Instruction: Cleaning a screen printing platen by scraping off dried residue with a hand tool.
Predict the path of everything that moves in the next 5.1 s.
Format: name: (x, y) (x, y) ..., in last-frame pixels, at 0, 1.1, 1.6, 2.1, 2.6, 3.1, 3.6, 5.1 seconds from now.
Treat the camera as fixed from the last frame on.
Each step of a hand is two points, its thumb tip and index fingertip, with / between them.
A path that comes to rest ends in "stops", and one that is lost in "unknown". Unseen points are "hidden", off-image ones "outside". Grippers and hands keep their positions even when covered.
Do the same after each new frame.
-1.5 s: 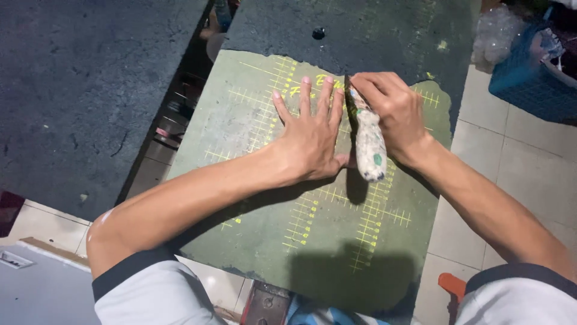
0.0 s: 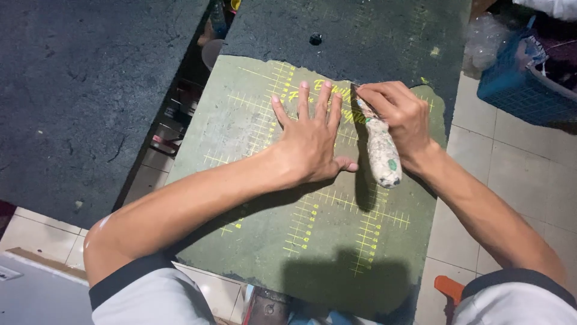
paint-stained scraper with white handle: (377, 137) (390, 143) (418, 135) (440, 156) (427, 172) (421, 174) (428, 155) (429, 138)
left hand: (357, 167)/(336, 99) (369, 160)/(348, 92) (362, 116)/(343, 100) (357, 100)/(330, 95) (386, 93)/(372, 65) (387, 74)/(369, 66) (381, 93)/(372, 67) (384, 79)/(369, 73)
right hand: (351, 114)/(361, 96) (376, 98)/(369, 91) (386, 95)/(382, 88) (408, 133)/(396, 104) (395, 125)/(389, 118) (394, 123)/(387, 118) (403, 108)/(399, 102) (408, 119)/(397, 91)

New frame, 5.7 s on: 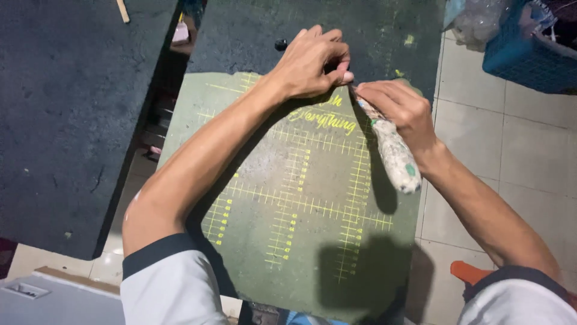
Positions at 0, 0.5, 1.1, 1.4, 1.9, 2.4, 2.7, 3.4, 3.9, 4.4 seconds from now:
paint-stained scraper with white handle: (389, 138) (388, 137) (388, 137) (388, 137) (378, 140) (391, 140) (380, 140) (449, 134) (417, 141) (420, 138)
left hand: (351, 75)/(336, 72) (352, 74)/(336, 71) (349, 70)/(335, 68) (351, 72)/(334, 71) (351, 71)/(335, 69) (351, 71)/(333, 70) (349, 74)/(334, 71) (365, 100)/(338, 70) (366, 80)/(339, 72) (366, 78)/(340, 73)
right hand: (362, 102)/(359, 92) (361, 99)/(357, 92) (361, 98)/(357, 89) (361, 127)/(355, 94) (368, 95)/(355, 89) (361, 116)/(357, 93) (358, 99)/(352, 92) (386, 82)/(385, 77) (379, 116)/(376, 94) (388, 109)/(376, 95)

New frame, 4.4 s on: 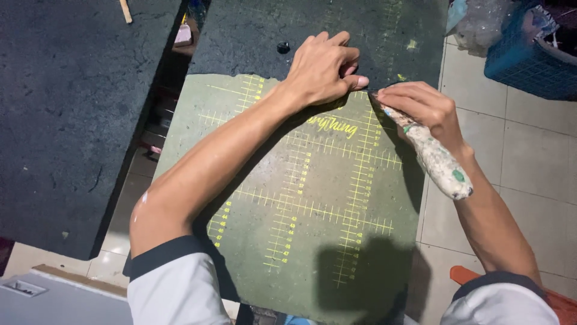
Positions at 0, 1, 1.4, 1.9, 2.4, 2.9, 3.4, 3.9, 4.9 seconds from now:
paint-stained scraper with white handle: (422, 144) (407, 139) (404, 144) (405, 143) (407, 141) (407, 135) (397, 144) (389, 138) (376, 133)
left hand: (368, 82)/(342, 76) (352, 73)/(341, 72) (354, 85)/(340, 75) (348, 78)/(339, 75) (348, 79)/(338, 76) (351, 79)/(339, 75) (349, 76)/(338, 73) (348, 75)/(339, 73) (339, 52)/(343, 63)
right hand: (390, 114)/(378, 99) (374, 114)/(372, 97) (372, 118)/(366, 97) (375, 118)/(369, 97) (374, 110)/(370, 95) (375, 109)/(365, 96) (372, 135)/(362, 99) (364, 109)/(360, 96) (353, 103)/(347, 92)

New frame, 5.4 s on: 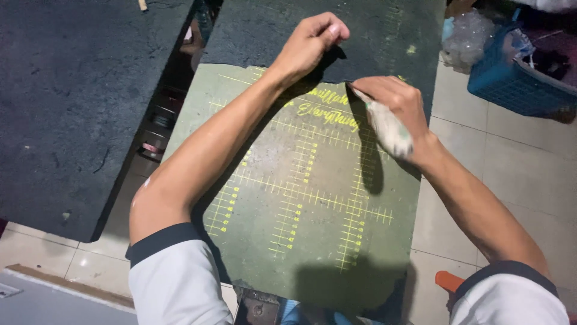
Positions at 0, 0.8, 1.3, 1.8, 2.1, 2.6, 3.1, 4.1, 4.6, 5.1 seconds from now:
paint-stained scraper with white handle: (382, 122) (375, 124) (371, 126) (369, 126) (359, 122) (360, 123) (419, 129) (421, 147) (483, 129) (490, 128)
left hand: (337, 29)/(344, 38) (335, 18)/(343, 38) (330, 14)/(341, 36) (330, 11)/(341, 34) (329, 13)/(341, 34) (337, 13)/(342, 39) outside (342, 75)/(331, 73) (367, 85)/(367, 75) (369, 79)/(369, 79)
right hand: (359, 96)/(351, 89) (355, 97)/(344, 87) (345, 98)/(338, 88) (344, 110)/(337, 89) (338, 94)/(333, 88) (335, 95)/(330, 87) (370, 75)/(366, 69) (372, 124)/(363, 93) (438, 61)/(439, 55) (453, 60)/(451, 53)

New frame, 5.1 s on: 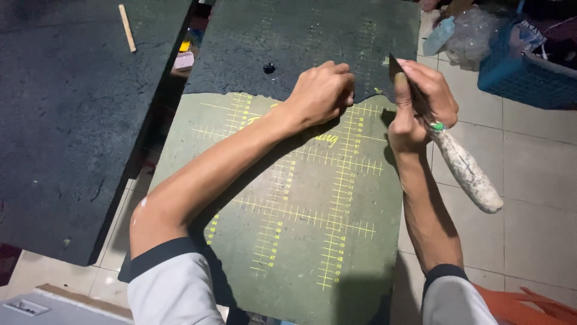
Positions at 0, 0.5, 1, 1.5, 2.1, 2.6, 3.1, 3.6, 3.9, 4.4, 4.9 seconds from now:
paint-stained scraper with white handle: (445, 140) (423, 147) (399, 152) (399, 147) (398, 156) (396, 150) (397, 149) (399, 147) stops
left hand: (344, 94)/(344, 95) (353, 95)/(346, 90) (344, 91)/(344, 94) (340, 90)/(345, 95) (337, 91)/(345, 94) (338, 91)/(343, 94) (338, 91)/(344, 93) (338, 89)/(344, 93) (332, 90)/(342, 94) (346, 85)/(338, 91) (341, 89)/(342, 91)
right hand: (401, 76)/(401, 70) (376, 105)/(372, 103) (367, 124)/(362, 109) (366, 124)/(360, 108) (376, 122)/(361, 113) (366, 119)/(357, 109) (368, 126)/(360, 108) (366, 122)/(360, 110) (368, 130)/(358, 110) (367, 120)/(358, 107) (371, 117)/(363, 108)

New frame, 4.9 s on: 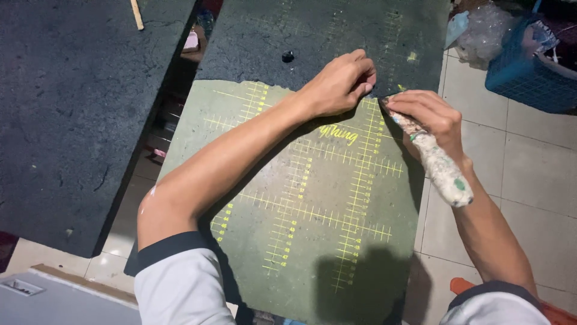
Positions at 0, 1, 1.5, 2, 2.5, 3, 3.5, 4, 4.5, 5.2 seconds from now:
paint-stained scraper with white handle: (427, 150) (417, 147) (418, 151) (422, 146) (421, 142) (415, 141) (416, 145) (445, 140) (430, 151) (423, 150)
left hand: (364, 85)/(365, 87) (364, 82)/(365, 88) (367, 86)/(366, 85) (364, 85)/(367, 85) (361, 82)/(366, 85) (361, 82)/(364, 86) (357, 80)/(364, 85) (370, 90)/(370, 86) (375, 93)/(369, 88) (374, 88)/(366, 86)
right hand: (397, 117)/(388, 108) (381, 127)/(378, 104) (382, 122)/(377, 109) (387, 108)/(378, 107) (378, 107)/(375, 102) (382, 107)/(376, 100) (381, 113)/(379, 104) (392, 96)/(392, 94) (406, 114)/(396, 109) (396, 121)/(388, 106)

